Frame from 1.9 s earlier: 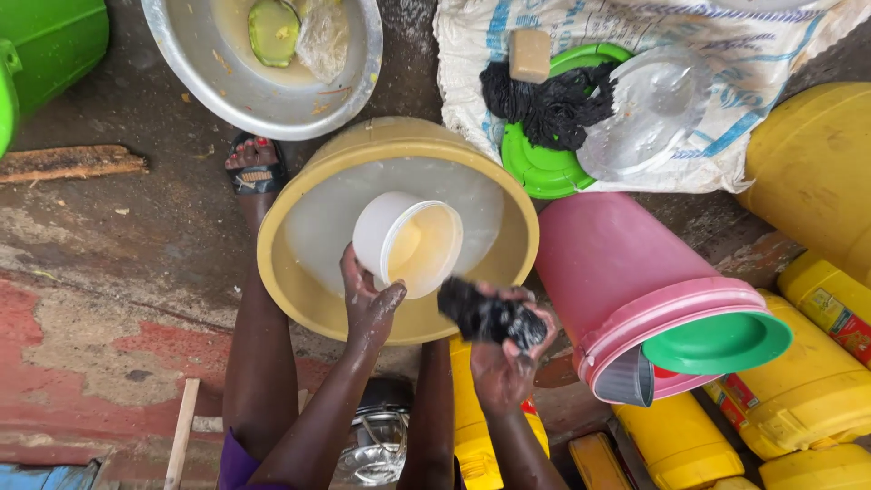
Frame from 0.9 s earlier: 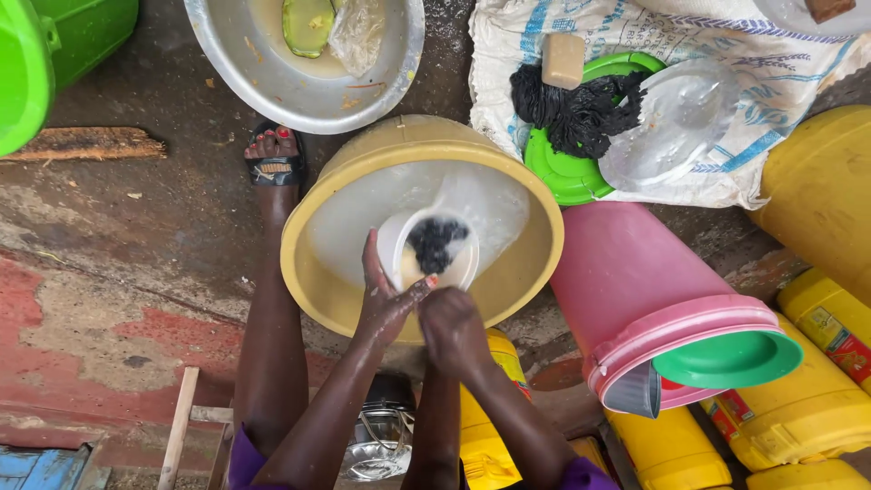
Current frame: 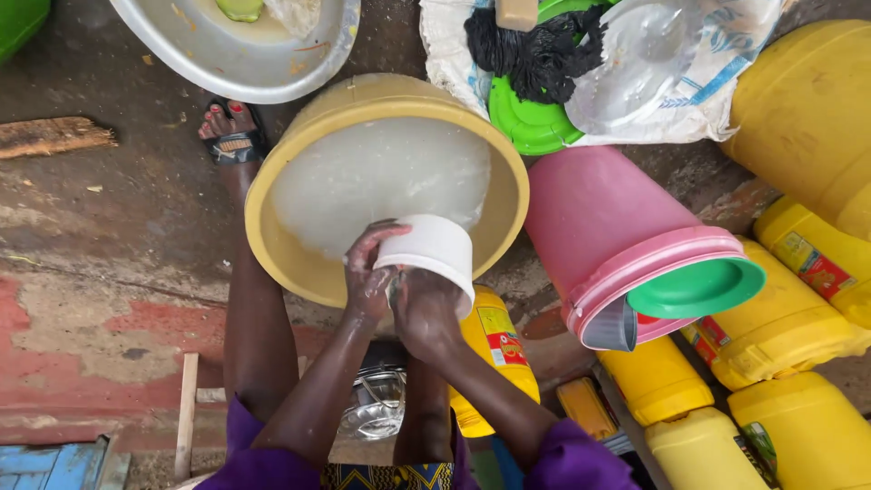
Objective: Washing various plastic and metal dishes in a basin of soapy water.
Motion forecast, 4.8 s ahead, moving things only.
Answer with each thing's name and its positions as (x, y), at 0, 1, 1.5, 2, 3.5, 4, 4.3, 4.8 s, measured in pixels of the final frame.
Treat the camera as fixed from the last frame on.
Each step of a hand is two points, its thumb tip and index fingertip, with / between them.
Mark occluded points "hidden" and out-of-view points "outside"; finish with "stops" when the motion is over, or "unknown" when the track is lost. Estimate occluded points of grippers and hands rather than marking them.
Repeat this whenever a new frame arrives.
white plastic tub: (427, 259) (446, 300) (429, 298) (447, 275) (435, 260) (409, 265) (404, 246) (416, 236)
black scrubbing wad: (399, 283) hidden hidden hidden hidden hidden hidden (392, 208)
left hand: (395, 265)/(400, 230) (412, 312)/(446, 256) (389, 295)/(424, 277) (457, 307)/(426, 230) (402, 237)/(405, 219) (385, 238)/(384, 219) (391, 243)/(386, 223) (372, 216)/(365, 181)
right hand: (399, 287)/(405, 280) (423, 356)/(423, 326) (404, 345)/(399, 319) (395, 322)/(400, 290) (395, 254)/(394, 248) (376, 278)/(379, 249) (382, 247)/(387, 234) (384, 221)/(381, 201)

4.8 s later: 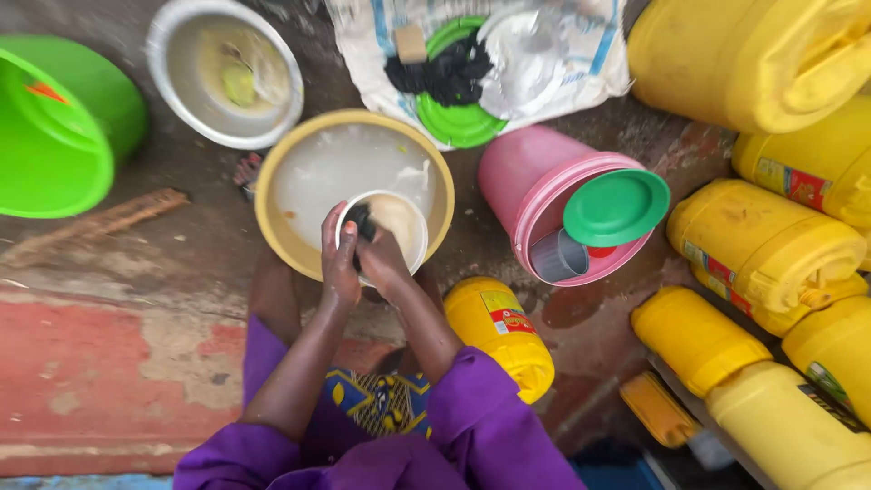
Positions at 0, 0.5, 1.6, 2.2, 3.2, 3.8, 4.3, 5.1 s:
white plastic tub: (381, 235) (355, 205) (184, 268) (103, 302) (239, 199) (240, 221) (202, 282) (283, 258)
black scrubbing wad: (361, 220) (301, 225) (70, 351) (92, 296) hidden (240, 469) outside (231, 386)
left hand: (342, 226)/(336, 207) (299, 223)/(304, 182) (26, 330)/outside outside (173, 173)/(191, 127) (58, 214)/(110, 159) outside/(12, 161) (168, 269)/(176, 172)
right hand: (356, 231)/(352, 219) (323, 236)/(325, 212) (136, 398)/(44, 345) (40, 329)/(154, 244) (304, 343)/(255, 343) (299, 454)/(175, 476) outside (256, 395)/(257, 367)

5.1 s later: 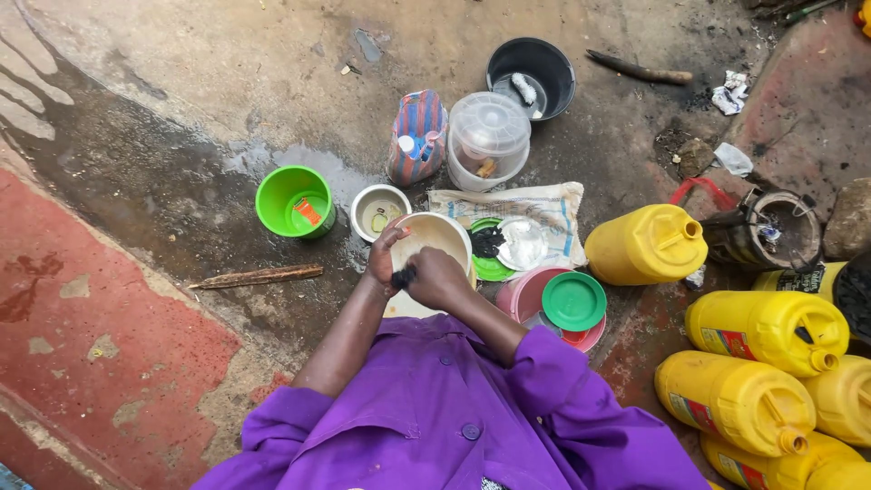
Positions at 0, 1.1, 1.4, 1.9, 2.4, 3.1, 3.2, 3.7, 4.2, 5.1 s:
white plastic tub: (429, 249) (395, 236) (398, 229) (393, 238) (417, 226) (421, 218) (418, 223) (416, 233) (411, 225) (414, 225)
black scrubbing wad: (403, 278) (386, 235) (377, 242) (363, 253) (391, 234) (397, 226) (392, 234) (393, 245) hidden hidden
left hand: (404, 234)/(412, 217) (374, 232)/(366, 208) (366, 228)/(374, 200) (354, 217)/(373, 207) (376, 215)/(384, 194) (372, 216)/(403, 210) (369, 211)/(401, 208) (383, 214)/(389, 199) (400, 216)/(385, 202) (404, 216)/(389, 200)
right hand: (411, 280)/(411, 277) (385, 251)/(392, 229) (362, 235)/(380, 235) (369, 258)/(366, 254) (400, 210)/(397, 204) (393, 233)/(388, 216) (389, 242)/(383, 227) (394, 264)/(390, 261) (399, 241)/(408, 240) (396, 248)/(394, 225)

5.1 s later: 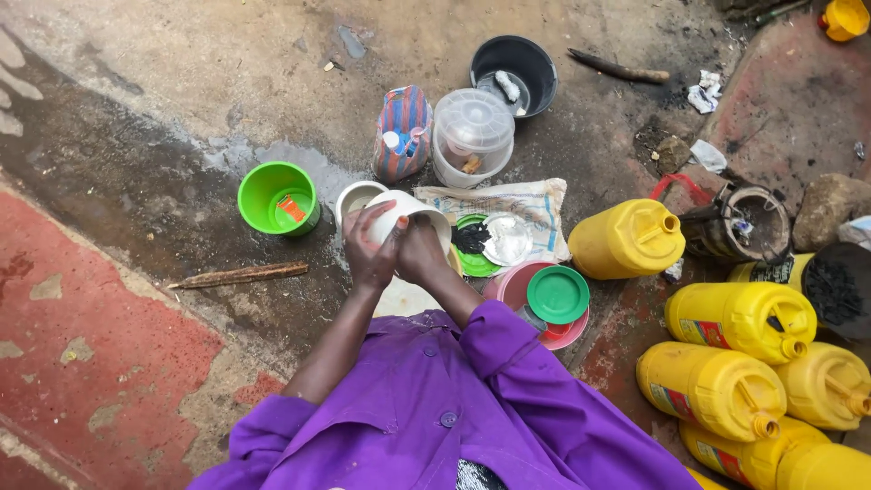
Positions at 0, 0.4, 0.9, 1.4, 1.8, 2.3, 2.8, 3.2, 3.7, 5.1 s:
white plastic tub: (407, 229) (399, 236) (403, 253) (387, 239) (383, 255) (373, 215) (360, 216) (369, 231) (366, 237) (368, 228)
black scrubbing wad: hidden (381, 263) (445, 206) (397, 199) (415, 240) (426, 201) (391, 225) (392, 251) (367, 245) (416, 210)
left hand: (397, 219)/(381, 203) (366, 204)/(369, 202) (359, 214)/(384, 222) (367, 208)/(372, 231) (372, 210)/(379, 229) (306, 212)/(330, 202) (307, 199)/(335, 196) (329, 203)/(345, 208) (329, 220)/(343, 221) (327, 210)/(341, 230)
right hand: (389, 251)/(386, 228) (379, 284)/(359, 241) (448, 182)/(453, 179) (392, 211)/(394, 205) (389, 204)/(387, 219) (427, 192)/(411, 190) (385, 217)/(391, 205) (385, 218)/(389, 217) (354, 208)/(365, 213) (398, 191)/(406, 177)

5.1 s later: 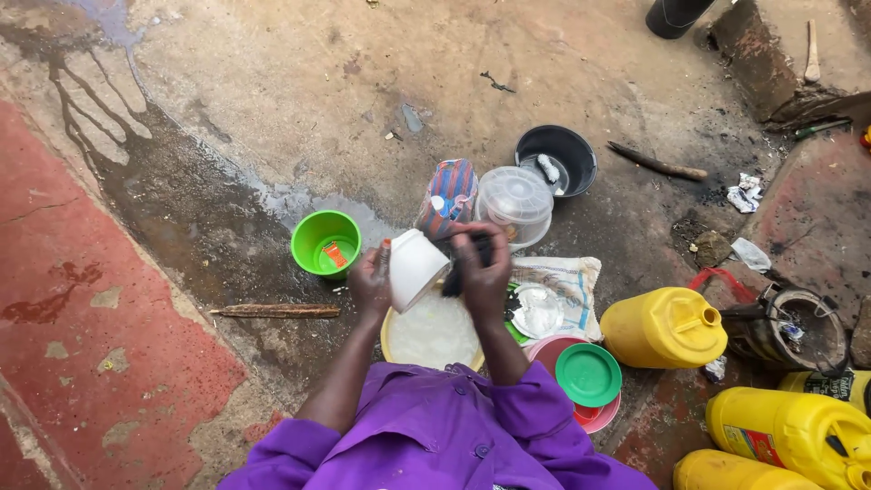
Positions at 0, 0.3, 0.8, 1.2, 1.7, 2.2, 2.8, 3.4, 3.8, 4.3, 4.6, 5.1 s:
white plastic tub: (415, 268) (414, 285) (414, 289) (422, 299) (434, 275) (421, 262) (414, 261) (408, 269) (377, 240) (410, 275) (426, 258) (426, 255)
black scrubbing wad: (470, 259) (434, 295) (445, 278) (458, 294) (436, 284) (410, 273) (463, 237) (395, 276) (389, 288) (464, 282) (463, 298) (425, 264)
left hand: (385, 244)/(390, 266) (395, 256)/(404, 262) (424, 273)/(418, 299) (410, 263)/(403, 290) (373, 234)/(402, 238) (403, 250)/(400, 255) (368, 237)/(377, 271) (362, 250)/(379, 249) (342, 261)/(368, 242) (362, 237)/(403, 251) (397, 266)/(399, 245) (409, 280)/(387, 245)
right hand: (458, 238)/(467, 228) (437, 237)/(432, 244) (443, 238)/(430, 246) (434, 245)/(430, 256) (476, 239)/(460, 234) (397, 264)/(408, 251) (430, 225)/(431, 223) (386, 256)/(397, 249) (410, 262)/(425, 262) (451, 277)/(470, 265) (439, 314)/(440, 300) (443, 238)/(435, 230)

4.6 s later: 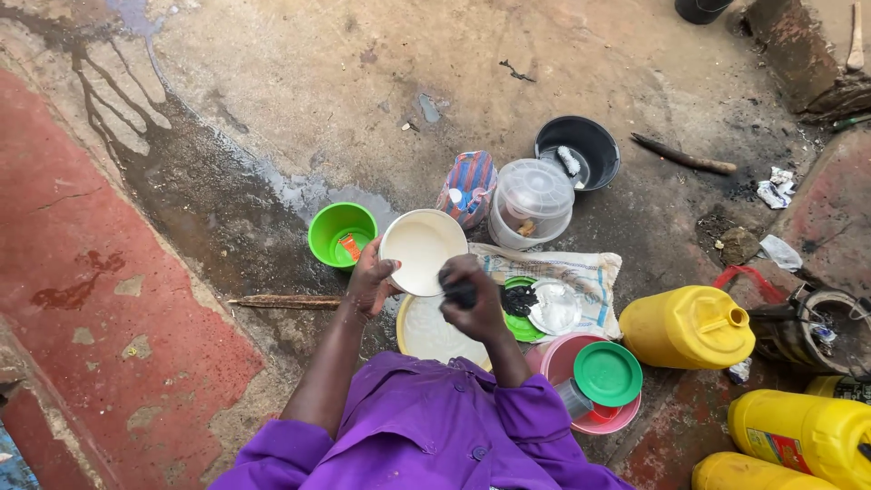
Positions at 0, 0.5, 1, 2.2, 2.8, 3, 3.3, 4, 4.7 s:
white plastic tub: (423, 252) (424, 248) (423, 249) (415, 248) (424, 275) (425, 280) (418, 266) (424, 245) (503, 261)
black scrubbing wad: (460, 290) (423, 258) (407, 259) (461, 256) (474, 289) (456, 295) (432, 290) (460, 230) (497, 281)
left hand: (394, 261)/(396, 240) (408, 275)/(384, 240) (400, 274)/(389, 241) (421, 283)/(383, 240) (413, 284)/(422, 238) (429, 291)/(437, 259) (426, 289)/(428, 262) (436, 260)/(418, 214) (537, 374)/(569, 366)
right hand: (436, 306)/(436, 293) (439, 231)/(431, 223) (404, 271)/(398, 253) (452, 239)/(467, 228) (467, 282)/(468, 270) (438, 301)/(440, 285) (412, 297)/(413, 282) (451, 237)/(457, 220) (485, 293)/(481, 297)

